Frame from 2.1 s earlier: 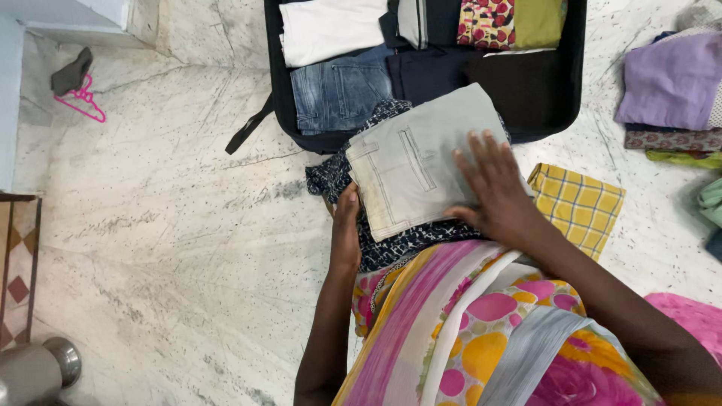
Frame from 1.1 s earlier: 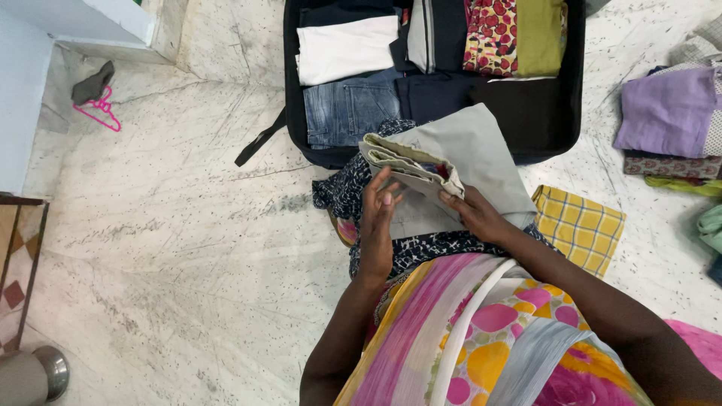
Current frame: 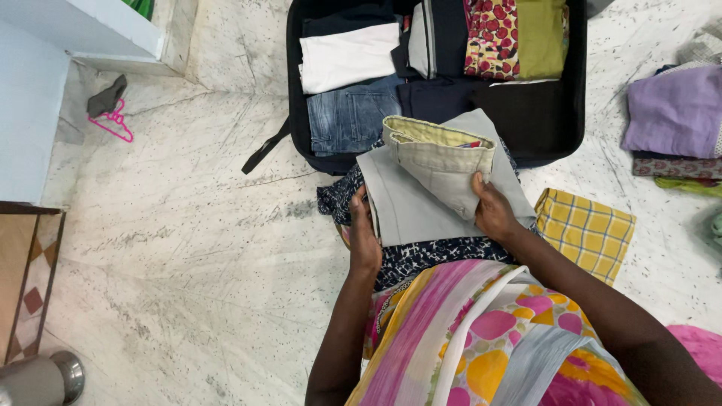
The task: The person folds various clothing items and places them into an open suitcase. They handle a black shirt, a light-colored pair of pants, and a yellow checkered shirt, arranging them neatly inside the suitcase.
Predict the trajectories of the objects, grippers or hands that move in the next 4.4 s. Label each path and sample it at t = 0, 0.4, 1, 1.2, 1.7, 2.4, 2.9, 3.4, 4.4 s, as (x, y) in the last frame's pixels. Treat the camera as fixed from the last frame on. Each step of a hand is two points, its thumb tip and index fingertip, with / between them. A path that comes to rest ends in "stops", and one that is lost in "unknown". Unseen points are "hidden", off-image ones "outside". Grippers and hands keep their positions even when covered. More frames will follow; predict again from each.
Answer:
light grey pants: (443, 178) (483, 150) (433, 183) (431, 183) (434, 183) (433, 184) (433, 182) stops
left hand: (363, 200)/(369, 184) (373, 193)/(348, 169) (310, 210)/(292, 194) (399, 196)/(389, 166) (418, 169)/(410, 141) (380, 155)/(370, 138) (356, 165)/(357, 155) (348, 169)/(353, 164) (434, 220)/(420, 186)
right hand: (480, 173)/(452, 177) (630, 109)/(573, 88) (580, 174)/(571, 171) (493, 179)/(493, 150) (433, 165)/(427, 138) (446, 140)/(446, 113) (446, 138)/(447, 110) (445, 135)/(451, 109) (434, 205)/(430, 169)

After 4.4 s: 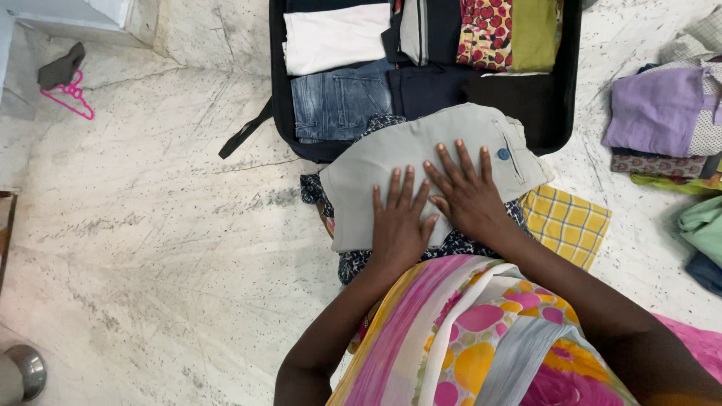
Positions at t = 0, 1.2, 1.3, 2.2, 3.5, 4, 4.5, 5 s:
left hand: (432, 213)/(419, 178) (379, 127)/(380, 112) (369, 131)/(373, 116) (412, 191)/(398, 156) (429, 179)/(419, 143) (394, 139)/(394, 115) (338, 176)/(331, 165) (328, 180)/(338, 180)
right hand: (432, 197)/(429, 160) (469, 103)/(459, 98) (481, 104)/(467, 100) (464, 181)/(485, 137) (427, 180)/(425, 142) (450, 120)/(447, 100) (503, 141)/(496, 158) (527, 131)/(513, 142)

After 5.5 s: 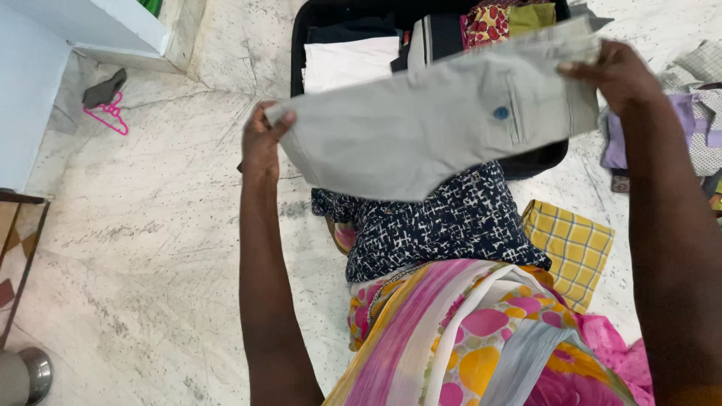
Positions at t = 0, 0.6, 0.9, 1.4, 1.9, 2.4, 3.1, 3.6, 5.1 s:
light grey pants: (434, 122) (431, 177) (431, 177) (432, 180) (428, 177) (430, 174) (437, 175) (439, 175) (422, 171)
left hand: (295, 117)/(283, 111) (308, 236)/(311, 230) (326, 165)/(319, 143) (428, 179)/(417, 149) (425, 173)/(412, 143) (411, 167)/(396, 139) (363, 170)/(355, 158) (322, 194)/(334, 198) (332, 176)/(318, 155)
right hand: (566, 71)/(569, 63) (556, 196)/(552, 197) (557, 124)/(567, 108) (433, 177)/(437, 144) (432, 173)/(441, 139) (481, 145)/(487, 130) (517, 165)/(507, 176) (533, 166)/(525, 164) (398, 154)/(400, 127)

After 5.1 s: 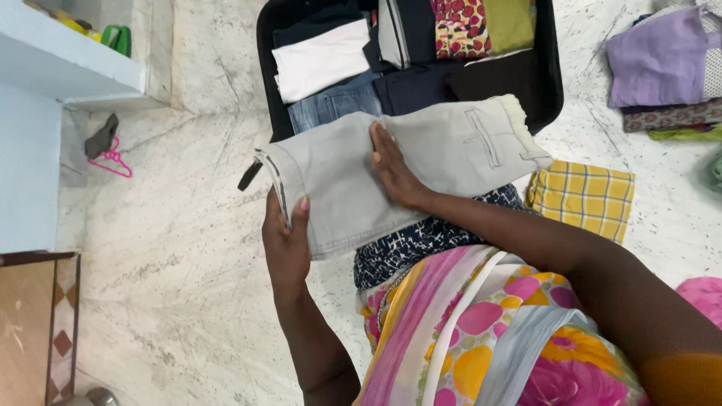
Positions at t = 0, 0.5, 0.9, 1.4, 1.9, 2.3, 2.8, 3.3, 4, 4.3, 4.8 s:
light grey pants: (400, 169) (431, 136) (450, 152) (406, 165) (415, 153) (442, 144) (422, 158) (423, 163) (427, 168) (444, 172) (420, 155)
left hand: (302, 196)/(287, 174) (468, 184)/(447, 125) (415, 170)/(387, 143) (362, 204)/(338, 173) (399, 184)/(368, 151) (428, 170)/(396, 141) (428, 170)/(384, 144) (418, 167)/(390, 139) (312, 237)/(312, 230) (342, 191)/(342, 179) (402, 140)/(369, 112)
right hand: (375, 153)/(375, 122) (417, 163)/(394, 162) (426, 133)/(405, 134) (402, 188)/(393, 193) (418, 150)/(414, 155) (473, 120)/(470, 125) (510, 90)/(514, 76) (423, 163)/(415, 132) (367, 80)/(343, 68) (371, 124)/(368, 102) (425, 106)/(428, 83)

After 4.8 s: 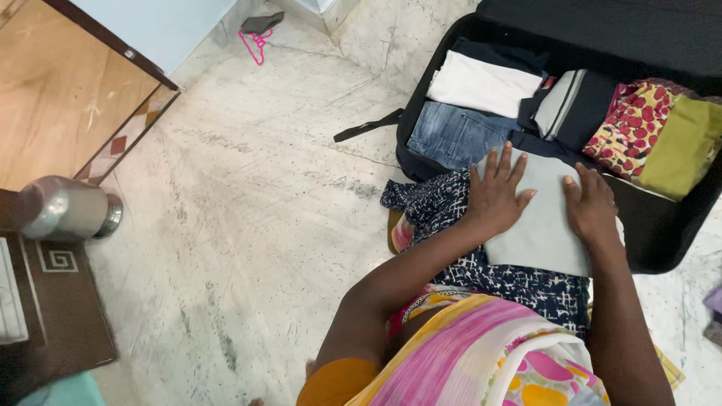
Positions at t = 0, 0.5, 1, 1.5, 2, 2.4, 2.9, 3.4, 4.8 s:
left hand: (534, 193)/(523, 154) (532, 177)/(512, 153) (533, 177)/(514, 151) (531, 176)/(513, 151) (530, 176)/(512, 151) (529, 176)/(512, 151) (530, 176)/(512, 151) (529, 177)/(512, 151) (504, 195)/(482, 153)
right hand: (569, 181)/(581, 166) (600, 196)/(591, 207) (602, 195)/(598, 207) (602, 193)/(599, 203) (604, 194)/(599, 203) (603, 194)/(596, 204) (603, 195)/(594, 203) (602, 196)/(595, 204) (596, 206)/(580, 206)

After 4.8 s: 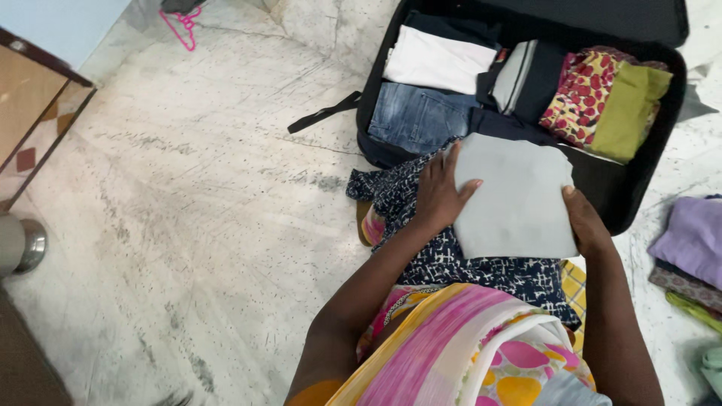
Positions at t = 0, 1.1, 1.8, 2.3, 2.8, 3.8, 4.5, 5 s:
light grey pants: (514, 197) (507, 214) (535, 219) (502, 35) (444, 53) stops
left hand: (480, 184)/(454, 141) (478, 206)/(455, 187) (508, 216)/(482, 178) (455, 40)/(422, 11) (360, 167)/(356, 164) (532, 182)/(533, 172) (533, 176)/(535, 169) (531, 174)/(534, 166)
right hand: (569, 186)/(552, 185) (571, 203)/(572, 194) (588, 232)/(573, 229) (564, 48)/(574, 37) (563, 204)/(580, 193) (516, 217)/(532, 201) (525, 219)/(542, 203) (527, 215)/(547, 194)

